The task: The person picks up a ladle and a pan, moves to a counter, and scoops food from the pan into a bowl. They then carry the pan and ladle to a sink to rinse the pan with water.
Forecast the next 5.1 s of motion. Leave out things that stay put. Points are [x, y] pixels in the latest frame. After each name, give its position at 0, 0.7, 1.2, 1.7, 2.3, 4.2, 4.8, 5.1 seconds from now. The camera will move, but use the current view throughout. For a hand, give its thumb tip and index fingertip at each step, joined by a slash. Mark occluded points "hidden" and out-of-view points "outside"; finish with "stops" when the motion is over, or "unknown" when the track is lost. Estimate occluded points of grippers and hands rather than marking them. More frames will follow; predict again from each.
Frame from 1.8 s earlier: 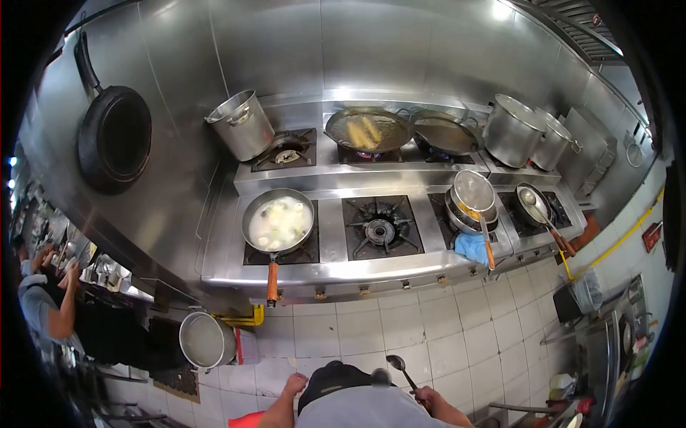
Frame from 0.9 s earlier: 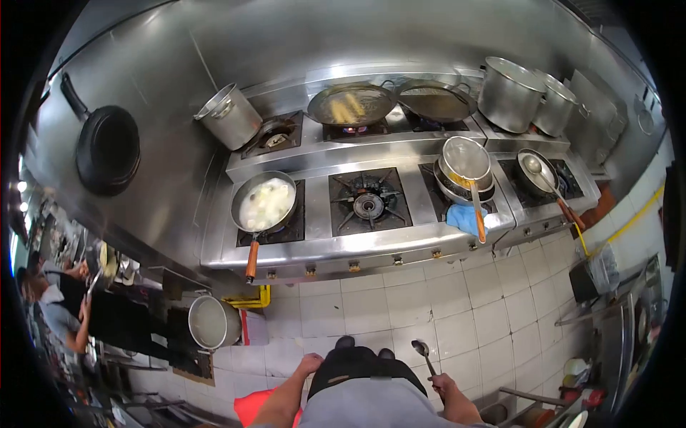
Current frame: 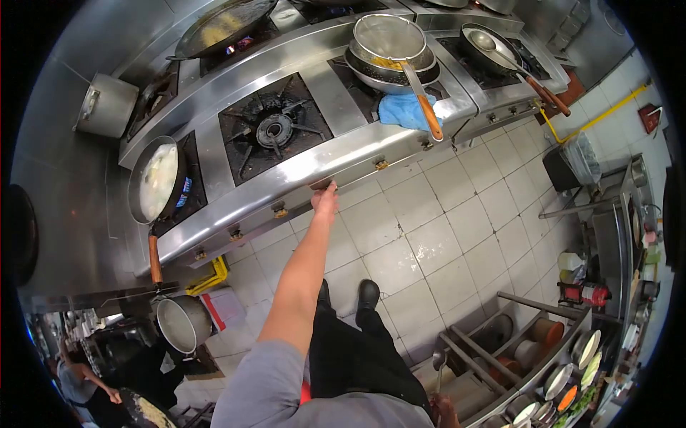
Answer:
black frying pan with wooden handle: [156, 180] [156, 180] [156, 180] [156, 180] [156, 180] [486, 12] [630, 161] [644, 223]
long metal ladle with wooden grip: [439, 380] [424, 342] [424, 374] [417, 341] [398, 328] [513, 307] [591, 287] [621, 304]
left hand: [335, 180]/[330, 185] [334, 180]/[331, 187] [327, 198]/[321, 199] [212, 252]/[218, 252] [199, 257]/[204, 254] [545, 98]/[540, 110] [637, 170]/[637, 168] [647, 218]/[648, 216]
right hand: [434, 391]/[429, 396] [424, 365]/[421, 370] [423, 380]/[418, 384] [411, 351]/[409, 360] [396, 336]/[394, 344] [503, 310]/[500, 317] [583, 287]/[579, 290] [616, 301]/[612, 305]

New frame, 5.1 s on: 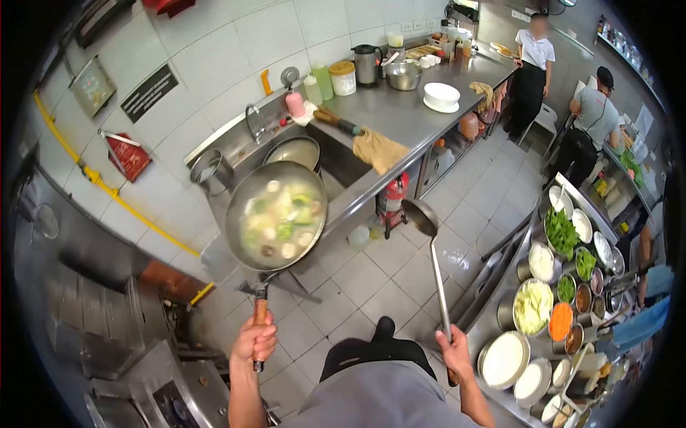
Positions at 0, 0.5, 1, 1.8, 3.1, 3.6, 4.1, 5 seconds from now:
black frying pan with wooden handle: [275, 217] [375, 134] [396, 108] stops
long metal ladle with wooden grip: [439, 284] [447, 153] [441, 109] [446, 90] [468, 99] [452, 90] [450, 96] [453, 82]
left hand: [272, 326]/[266, 320] [355, 183]/[350, 181] [378, 131]/[373, 130] [436, 122]/[429, 123] [424, 118]/[417, 118] [424, 119]/[418, 120] [434, 119]/[429, 120] [439, 120]/[433, 121]
right hand: [438, 331]/[444, 337] [458, 190]/[465, 193] [458, 122]/[465, 123] [467, 89]/[470, 93] [480, 106]/[483, 110] [473, 98]/[475, 97] [472, 97]/[474, 100] [474, 81]/[476, 86]

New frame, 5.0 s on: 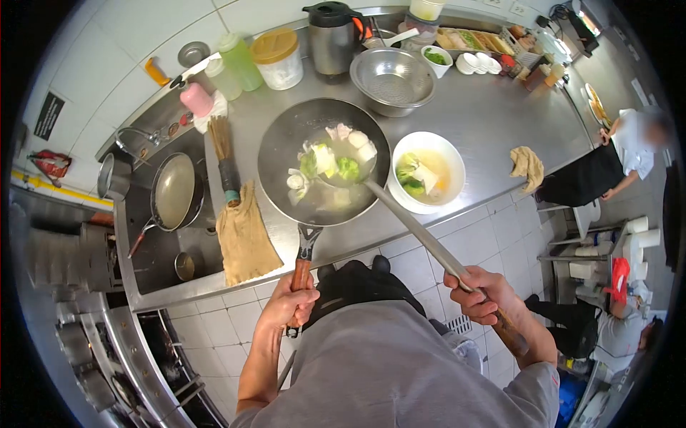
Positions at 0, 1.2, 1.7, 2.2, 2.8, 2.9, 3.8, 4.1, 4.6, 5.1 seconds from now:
black frying pan with wooden handle: [324, 163] [320, 158] [309, 159] [297, 155] [299, 165] [300, 163] [329, 147] [332, 145] [330, 147] [317, 151]
long metal ladle with wooden grip: [418, 230] [448, 206] [379, 202] [391, 205] [353, 248] [353, 246] [475, 228] [479, 247] [465, 218] [391, 242]
left hand: [318, 293]/[309, 284] [306, 290]/[296, 280] [301, 292]/[292, 284] [300, 289]/[290, 283] [310, 293]/[299, 290] [309, 291]/[299, 290] [320, 275]/[311, 266] [318, 274]/[309, 265] [315, 282]/[306, 274] [320, 281]/[309, 276]
right hand: [465, 270]/[458, 285] [463, 279]/[470, 281] [433, 244]/[439, 235] [432, 250]/[442, 250] [400, 280]/[398, 294] [404, 277]/[399, 292] [514, 289]/[503, 303] [496, 290]/[487, 300] [473, 291]/[474, 294] [417, 289]/[417, 296]

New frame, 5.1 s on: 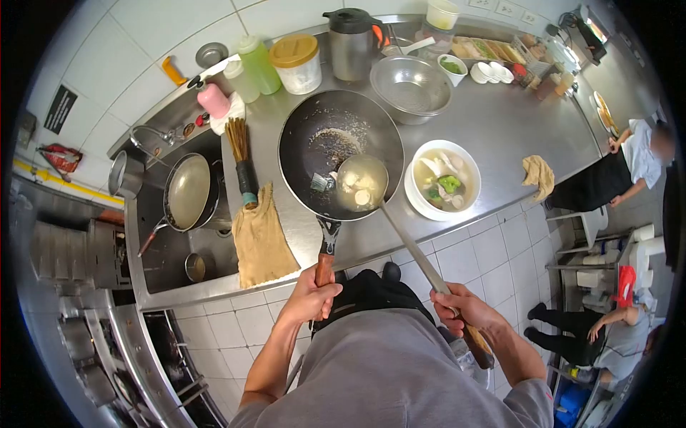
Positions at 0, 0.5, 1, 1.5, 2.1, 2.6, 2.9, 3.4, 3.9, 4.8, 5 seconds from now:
black frying pan with wooden handle: [341, 156] [335, 164] [346, 156] [354, 154] [333, 162] [321, 164] [325, 169] [337, 157] [359, 137] [418, 117] [430, 123]
long metal ladle with wooden grip: [413, 247] [406, 246] [485, 235] [482, 233] [428, 241] [397, 254] [382, 261] [461, 233] [484, 236] [495, 232] [496, 237]
left hand: [340, 285]/[330, 280] [338, 291]/[327, 287] [340, 283]/[331, 278] [339, 284]/[330, 279] [329, 295]/[319, 290] [331, 293]/[322, 291] [333, 297]/[322, 295] [336, 288]/[325, 286] [351, 279]/[341, 275] [393, 271]/[387, 268] [396, 271]/[387, 264]
right hand: [437, 293]/[436, 300] [450, 284]/[444, 298] [499, 285]/[490, 293] [482, 297]/[487, 300] [469, 289]/[477, 280] [424, 295]/[422, 303] [426, 297]/[420, 310] [486, 290]/[477, 299] [484, 294]/[486, 295] [496, 287]/[500, 288] [497, 289]/[497, 291]

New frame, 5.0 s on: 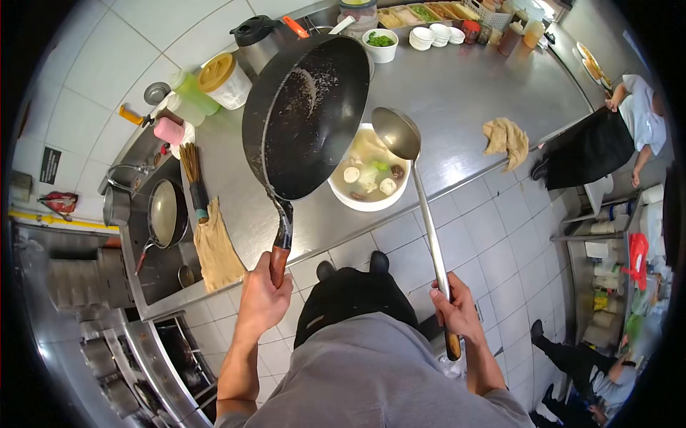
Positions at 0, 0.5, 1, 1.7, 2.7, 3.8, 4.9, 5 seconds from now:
black frying pan with wooden handle: [305, 116] [309, 111] [187, 169] [119, 324] [112, 294] [121, 367] [120, 294] [119, 291]
long metal ladle with wooden grip: [430, 225] [421, 230] [405, 235] [166, 273] [128, 269] [121, 337] [155, 258] [155, 256]
left hand: [287, 273]/[277, 268] [284, 278]/[274, 273] [229, 319]/[219, 313] [169, 373]/[167, 374] [144, 328]/[144, 329] [149, 392]/[149, 393] [141, 353]/[139, 353] [140, 352]/[137, 351]
right hand: [433, 289]/[437, 289] [426, 288]/[429, 290] [407, 298]/[406, 299] [188, 303]/[192, 297] [137, 277]/[138, 284] [136, 353]/[137, 348] [164, 277]/[167, 278] [164, 274]/[168, 277]

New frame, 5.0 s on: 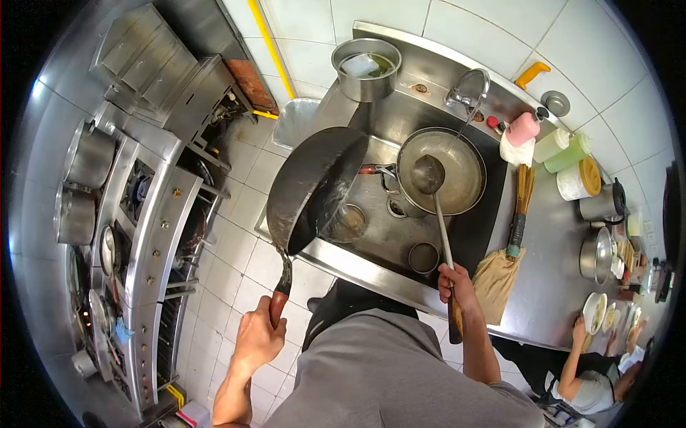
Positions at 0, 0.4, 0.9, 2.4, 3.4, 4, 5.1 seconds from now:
black frying pan with wooden handle: [315, 190] [311, 169] [327, 163] [260, 212] [146, 369] [148, 420] [99, 370]
long metal ladle with wooden grip: [442, 228] [442, 229] [429, 211] [416, 235] [155, 350] [142, 398] [113, 339]
left hand: [283, 321]/[273, 314] [300, 304]/[291, 297] [323, 286]/[316, 277] [276, 314]/[271, 309] [188, 399]/[187, 398] [167, 424]/[168, 425] [118, 391]/[119, 390]
right hand: [444, 263]/[442, 270] [459, 262]/[453, 265] [449, 277]/[443, 279] [439, 278]/[424, 281] [168, 356]/[169, 352] [142, 391]/[140, 386] [123, 350]/[121, 345]

